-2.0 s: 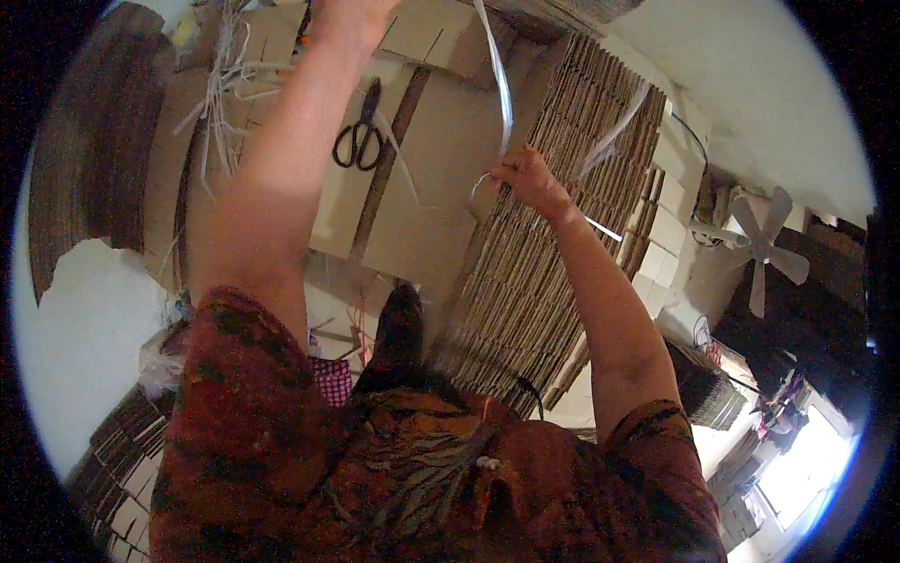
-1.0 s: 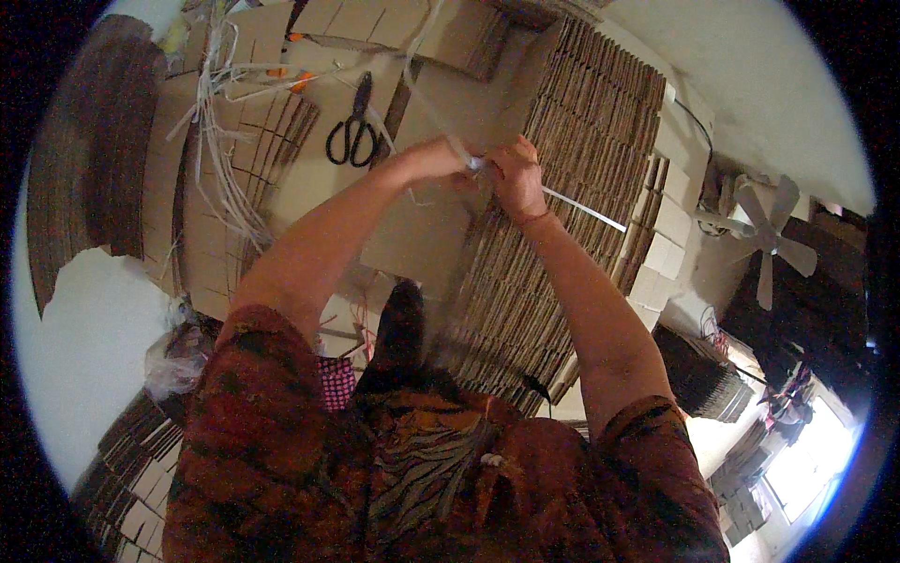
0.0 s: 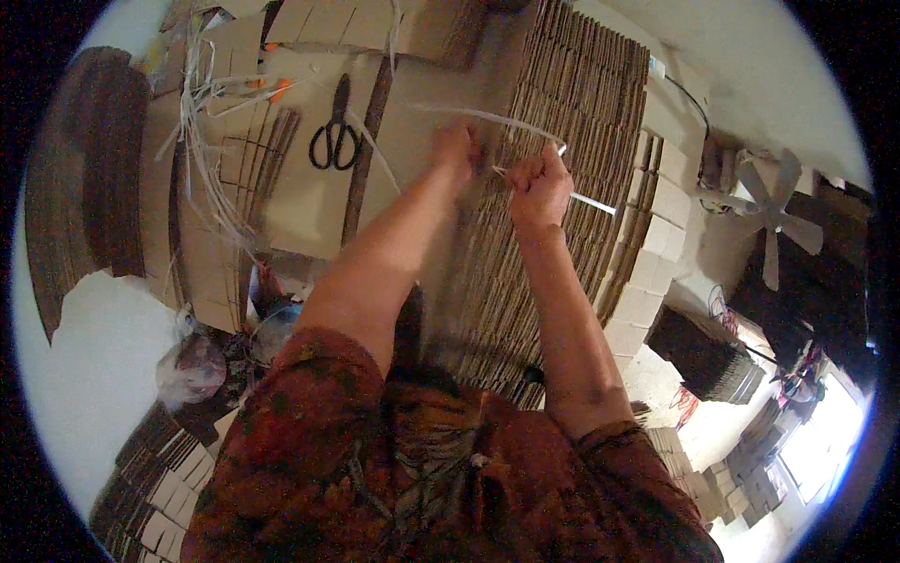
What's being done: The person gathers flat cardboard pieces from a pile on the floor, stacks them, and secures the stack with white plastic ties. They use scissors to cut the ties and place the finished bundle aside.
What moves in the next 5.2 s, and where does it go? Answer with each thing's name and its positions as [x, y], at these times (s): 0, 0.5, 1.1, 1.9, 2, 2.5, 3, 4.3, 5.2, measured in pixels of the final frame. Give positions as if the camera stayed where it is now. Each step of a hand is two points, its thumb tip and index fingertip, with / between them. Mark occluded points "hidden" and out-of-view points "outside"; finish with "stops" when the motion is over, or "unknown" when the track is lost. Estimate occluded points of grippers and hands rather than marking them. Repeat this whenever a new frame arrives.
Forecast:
white plastic tie: [503, 172] [508, 173] [517, 167] [557, 183] [557, 181] stops
left hand: [465, 123]/[472, 132] [466, 116]/[473, 129] [490, 145]/[493, 150] [456, 139]/[464, 150] [466, 138]/[471, 147] [481, 150]/[483, 145] [483, 160]/[491, 153] [481, 149]/[486, 144] [574, 328]/[583, 316]
right hand: [548, 141]/[539, 170] [555, 144]/[550, 167] [554, 116]/[542, 135] [491, 160]/[490, 153] [491, 160]/[489, 155] [488, 158]/[490, 149] [500, 161]/[501, 149] [500, 169]/[504, 165] [574, 238]/[571, 241]

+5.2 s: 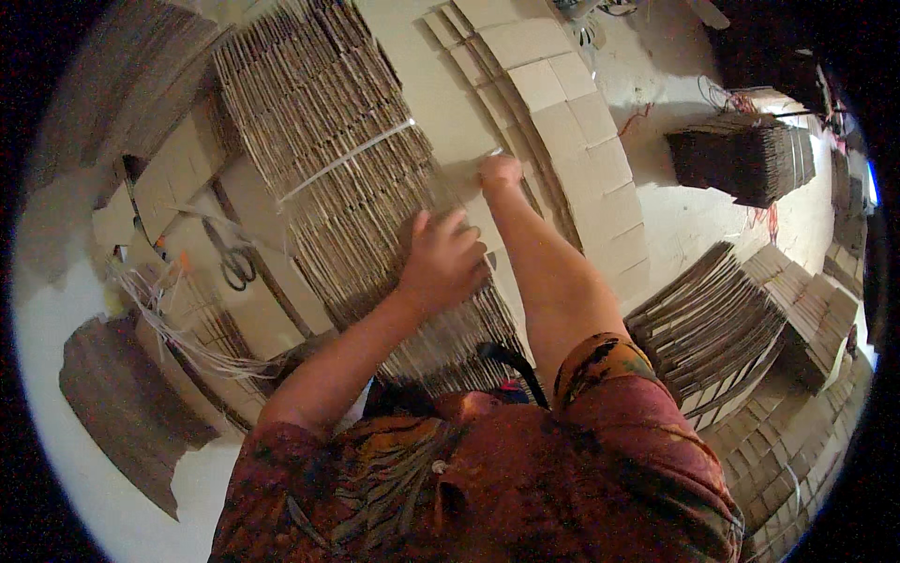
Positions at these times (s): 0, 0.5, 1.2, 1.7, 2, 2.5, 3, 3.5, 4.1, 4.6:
white plastic tie: [494, 153] [467, 148] [369, 269] [381, 266] [402, 252] [379, 261] [337, 303] [382, 256] [381, 258] [362, 273]
left hand: [482, 270]/[478, 251] [479, 267]/[475, 255] [352, 310]/[340, 294] [338, 263]/[320, 246] [340, 274]/[340, 270] [335, 301]/[337, 299] [143, 312]/[149, 306] [339, 289]/[340, 274] [332, 282]/[332, 274] [348, 283]/[343, 270]
right hand: [478, 160]/[481, 165] [484, 153]/[473, 158] [390, 282]/[386, 278] [352, 297]/[341, 298] [335, 292]/[327, 293] [332, 290]/[323, 286] [345, 289]/[349, 284] [341, 285]/[332, 287] [340, 280]/[326, 284] [350, 280]/[339, 281]

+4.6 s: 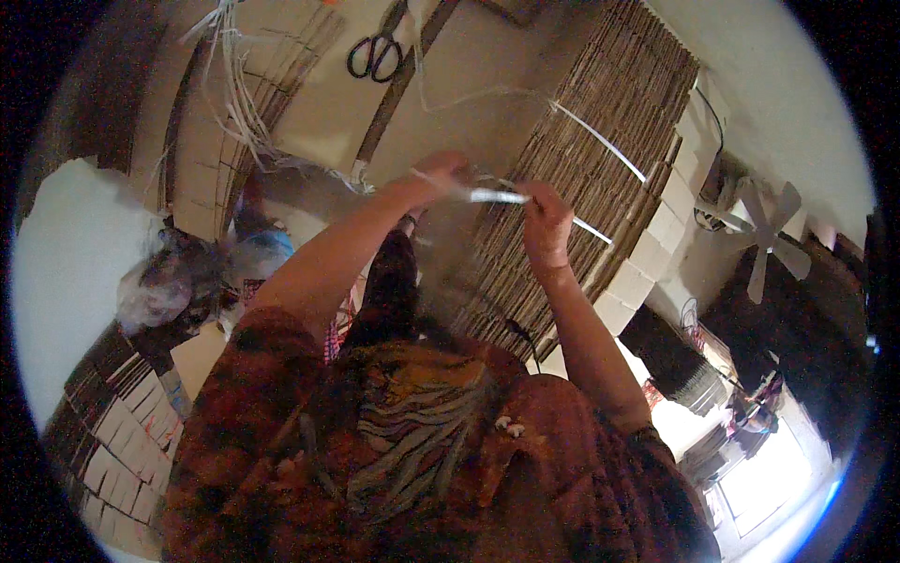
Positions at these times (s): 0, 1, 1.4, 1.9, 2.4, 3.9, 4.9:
white plastic tie: [513, 197] [583, 223] [570, 215] [579, 223] [586, 224] [572, 219] [569, 218]
left hand: [470, 183]/[471, 170] [478, 129]/[486, 138] [483, 134]/[487, 144] [483, 131]/[489, 138] [515, 166]/[514, 169] [502, 168]/[503, 171] [500, 171]/[503, 180]
right hand: [527, 198]/[521, 190] [548, 172]/[547, 187] [519, 157]/[516, 170] [543, 169]/[545, 183] [527, 150]/[521, 148] [509, 178]/[509, 173] [508, 186]/[510, 184]

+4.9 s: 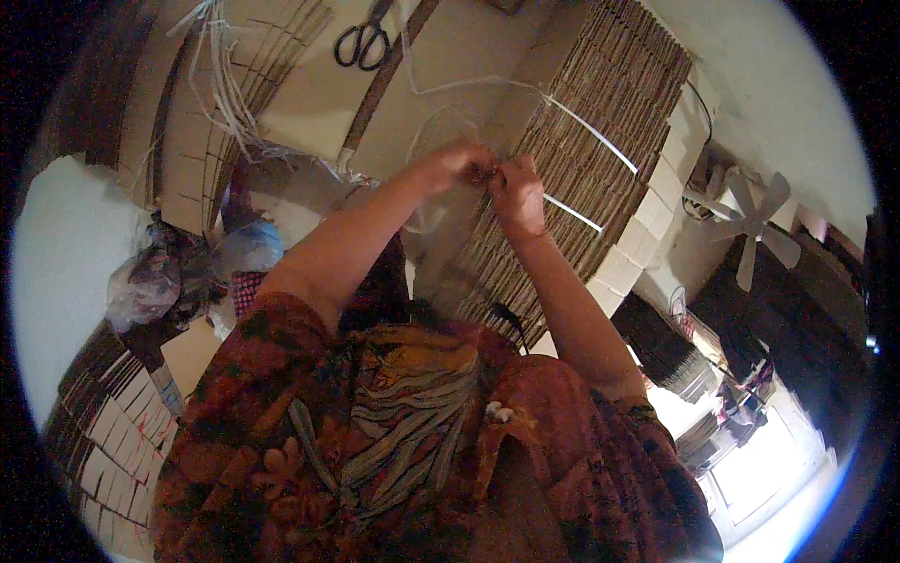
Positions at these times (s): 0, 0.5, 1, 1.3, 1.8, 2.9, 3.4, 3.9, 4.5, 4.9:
black scissors: [367, 32] [367, 32] [367, 32] [367, 32] [395, 127] [497, 202] [498, 193] [534, 210] [531, 112] [476, 98]
white plastic tie: [560, 205] [567, 209] [543, 189] [543, 189] [543, 189] [551, 197] [551, 196] [579, 213] stops
left hand: [490, 159]/[493, 168] [486, 170]/[485, 162] [379, 90]/[374, 75] [363, 67]/[356, 57] [387, 155]/[387, 161] [459, 182]/[454, 183] [463, 188]/[461, 187] [504, 93]/[505, 75] [493, 104]/[488, 105] [430, 64]/[433, 70]
right hand: [498, 175]/[500, 172] [508, 184]/[511, 187] [575, 150]/[612, 140] [570, 152]/[606, 143] [544, 178]/[557, 158] [466, 232]/[468, 203] [485, 186]/[469, 189] [542, 211]/[495, 217] [527, 94]/[496, 117] [467, 96]/[461, 106]

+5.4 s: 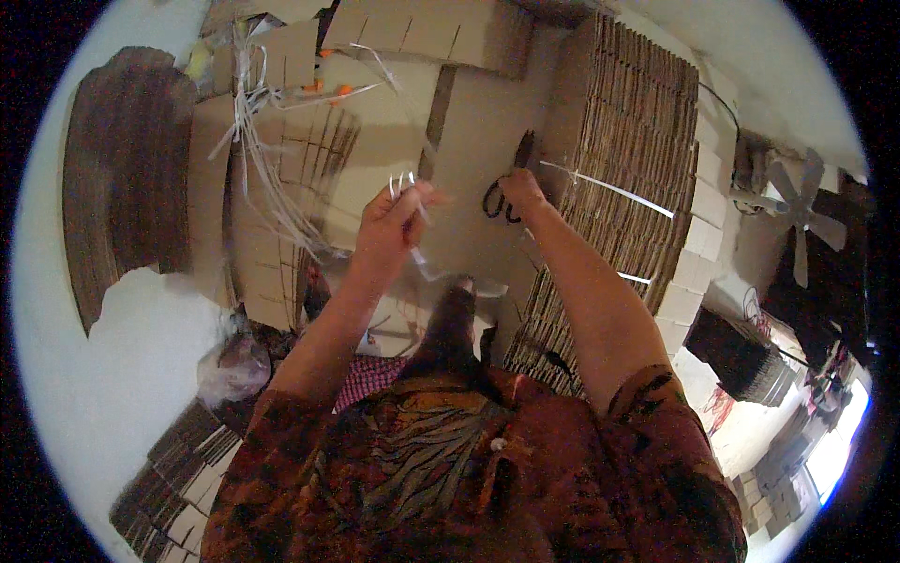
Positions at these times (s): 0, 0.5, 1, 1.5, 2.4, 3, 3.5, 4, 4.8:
white plastic tie offcuts: [402, 183] [436, 221] [601, 354] [644, 474] [621, 481] [624, 503] [599, 519] [619, 505] [619, 507]
left hand: [417, 196]/[430, 195] [455, 228]/[468, 229] [596, 357]/[607, 355] [628, 464]/[698, 455] [601, 473]/[589, 467] [614, 494]/[620, 487] [598, 512]/[615, 516] [602, 508]/[613, 501] [612, 508]/[613, 506]
right hand: [501, 196]/[501, 188] [510, 187]/[511, 179] [591, 365]/[595, 333] [640, 477]/[637, 470] [609, 497]/[615, 506] [633, 512]/[625, 504] [609, 511]/[600, 511] [638, 503]/[625, 508] [617, 507]/[627, 512]

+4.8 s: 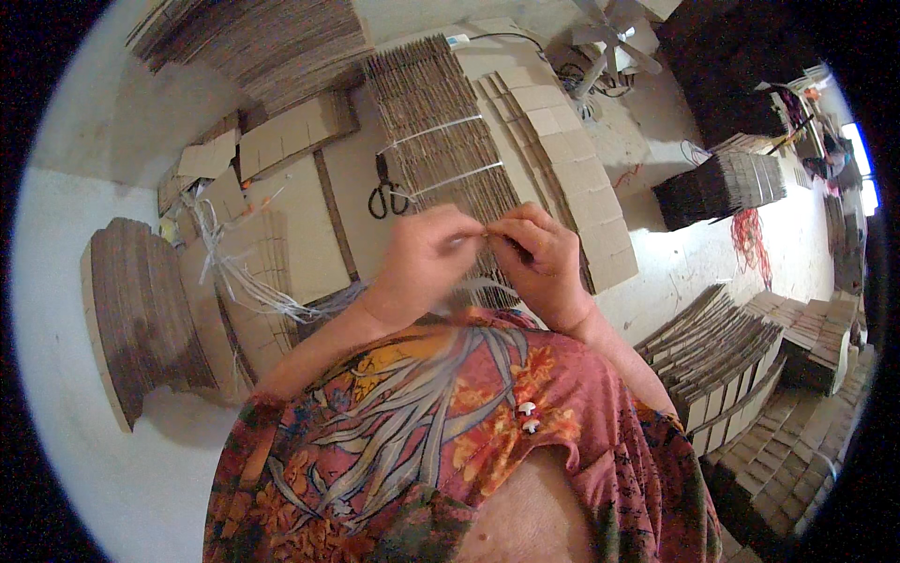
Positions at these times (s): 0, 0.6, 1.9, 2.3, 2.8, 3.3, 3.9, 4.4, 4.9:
stack of flat cardboard pieces: [444, 158] [444, 158] [444, 158] [444, 158] [444, 158] [444, 158] [444, 158] [439, 166] [470, 158]
white plastic tie offcuts: [485, 234] [492, 230] [374, 253] [383, 263] [324, 196] [278, 179] [282, 160] [297, 166] hidden
left hand: [475, 236]/[479, 238] [477, 231]/[482, 236] [330, 237]/[328, 265] [347, 223]/[345, 251] [222, 163]/[229, 173] [179, 131]/[181, 139] [262, 162]/[263, 162] [387, 156]/[387, 172] [385, 164]/[401, 172]
right hand: [497, 243]/[495, 230] [508, 234]/[510, 229] [424, 274]/[426, 280] [425, 285]/[421, 294] [495, 257]/[494, 260] [498, 238]/[499, 235] [526, 194]/[528, 195] [486, 155]/[496, 167] [501, 190]/[517, 184]

